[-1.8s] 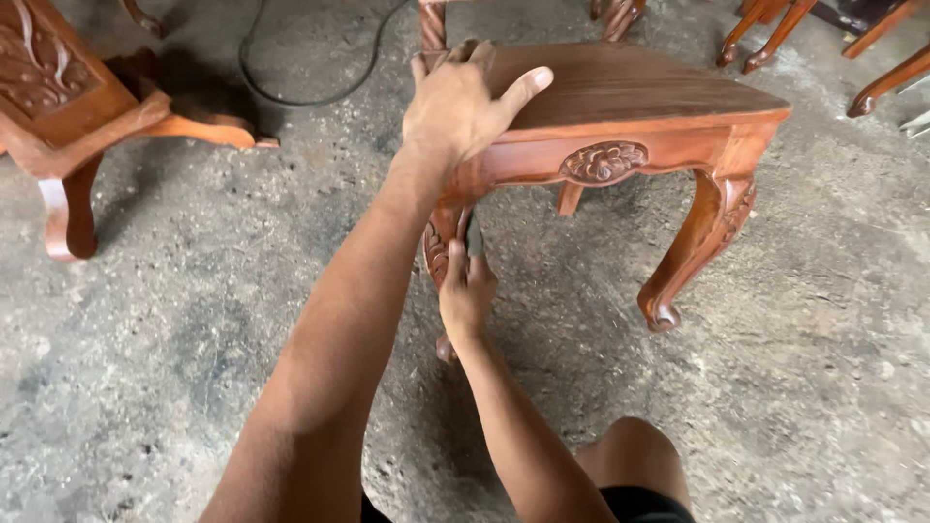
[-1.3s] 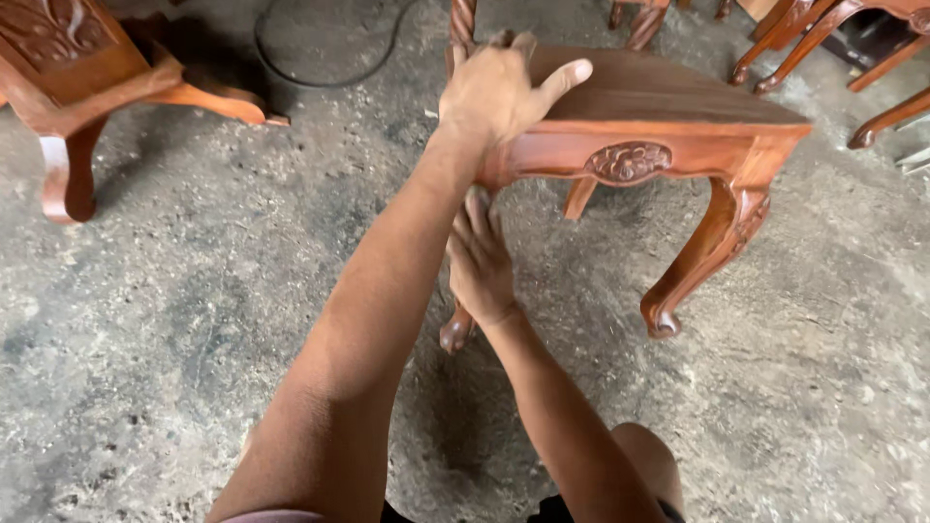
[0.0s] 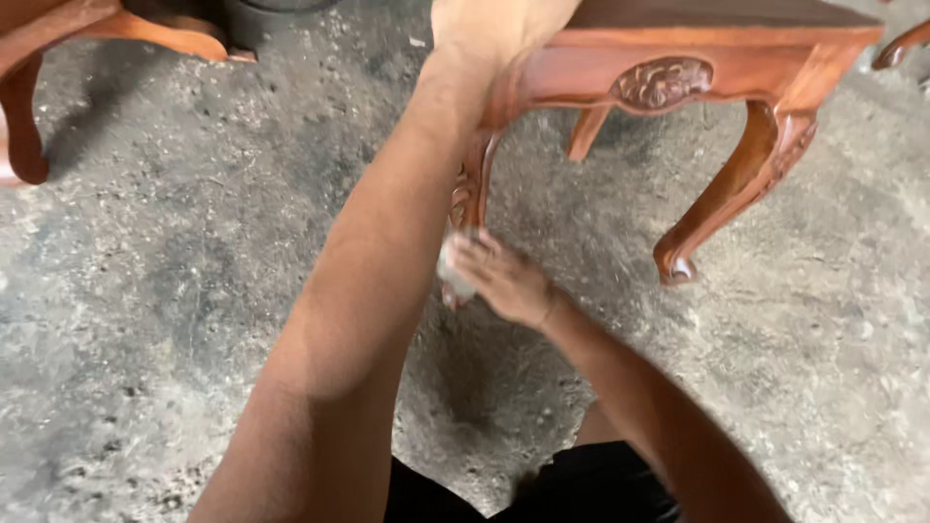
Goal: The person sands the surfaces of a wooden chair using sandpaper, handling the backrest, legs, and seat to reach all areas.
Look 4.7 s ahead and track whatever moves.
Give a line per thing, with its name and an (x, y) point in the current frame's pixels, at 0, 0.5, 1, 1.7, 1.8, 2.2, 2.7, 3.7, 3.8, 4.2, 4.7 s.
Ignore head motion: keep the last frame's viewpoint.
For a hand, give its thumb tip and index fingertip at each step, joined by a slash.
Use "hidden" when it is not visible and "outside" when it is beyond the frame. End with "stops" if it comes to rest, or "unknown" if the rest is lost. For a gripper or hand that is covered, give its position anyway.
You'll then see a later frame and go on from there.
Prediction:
carved wooden chair: hidden (651, 36) (664, 39) (645, 19) (646, 27) (646, 19) (637, 17) outside stops
grey sandpaper piece: (455, 266) (460, 238) (448, 318) (530, 130) (600, 132) (825, 135) (787, 140) (751, 184) (717, 217) (780, 145) (704, 232)
right hand: (473, 274)/(454, 255) (450, 257)/(464, 221) (471, 308)/(472, 299) (554, 140)/(542, 112) (599, 132)/(593, 109) (819, 148)/(867, 108) (776, 166)/(796, 121) (736, 200)/(755, 177) (718, 215)/(729, 198) (787, 156)/(808, 124) (721, 235)/(713, 211)

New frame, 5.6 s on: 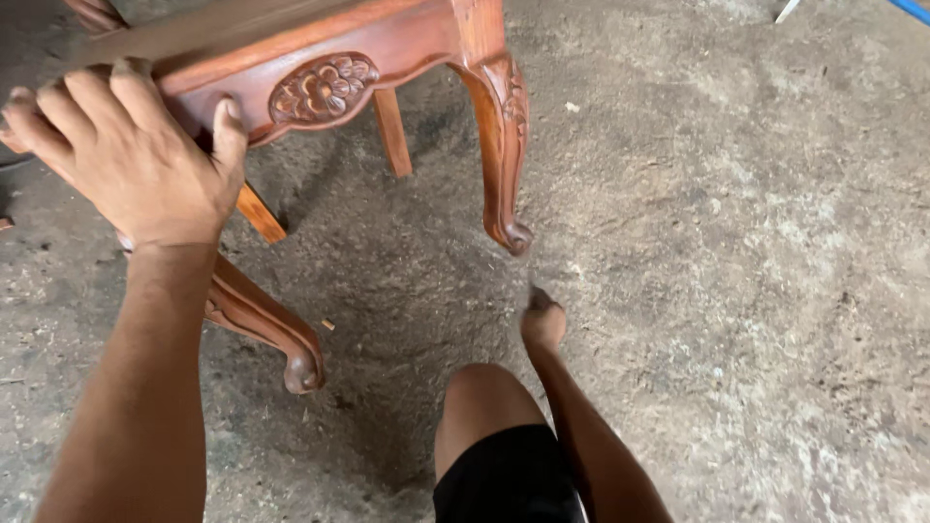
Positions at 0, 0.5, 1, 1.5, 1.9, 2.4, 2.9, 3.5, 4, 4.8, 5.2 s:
carved wooden chair: (283, 32) (294, 40) (285, 36) (315, 127) (344, 192) (362, 208) (362, 208) (350, 195) (344, 193) (288, 174) (231, 154)
grey sandpaper piece: (536, 296) (487, 218) (481, 169) (474, 106) (523, 200) (338, 510) (131, 452) (219, 309) (234, 303) (168, 173) (245, 229)
left hand: (213, 135)/(143, 113) (206, 134)/(135, 106) (217, 136)/(132, 94) (296, 240)/(249, 206) (371, 384)/(339, 339) outside/(282, 514) (136, 475)/(139, 438) (226, 327)/(245, 299) (235, 317)/(229, 279) (179, 192)/(177, 161) (241, 228)/(260, 226)
right hand: (525, 290)/(515, 283) (489, 212)/(483, 197) (490, 276)/(471, 243) (466, 112)/(467, 100) (512, 212)/(506, 189) (364, 500)/(349, 478) (240, 328)/(246, 281) (252, 290)/(259, 220) (254, 285)/(261, 214) (202, 305)/(137, 238) (172, 303)/(93, 238)

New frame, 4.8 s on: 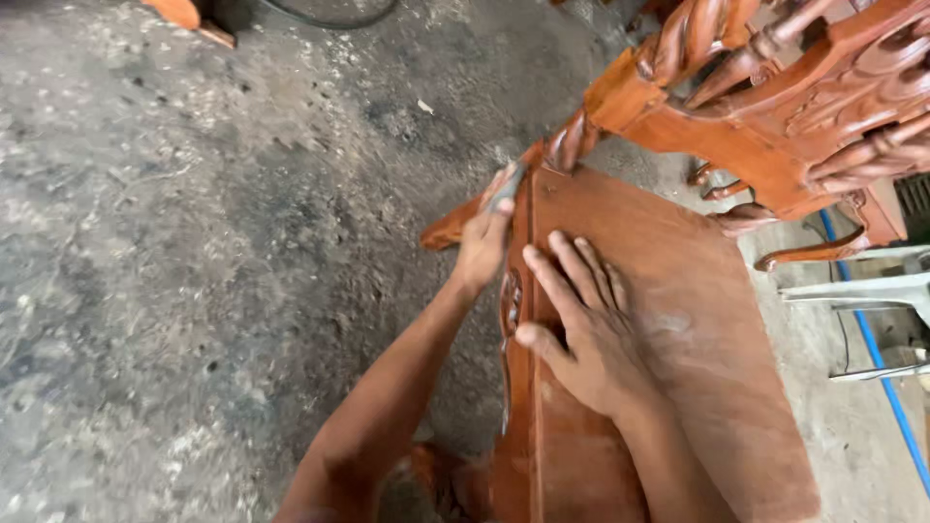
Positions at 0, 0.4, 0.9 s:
carved wooden chair: (661, 312) (642, 269) (633, 266)
grey sandpaper piece: (504, 189) (440, 228) (439, 218)
left hand: (505, 209)/(510, 184) (445, 228)/(447, 233) (444, 209)/(442, 221)
right hand: (527, 333)/(539, 258) (522, 320)/(527, 239) (521, 318)/(526, 239)

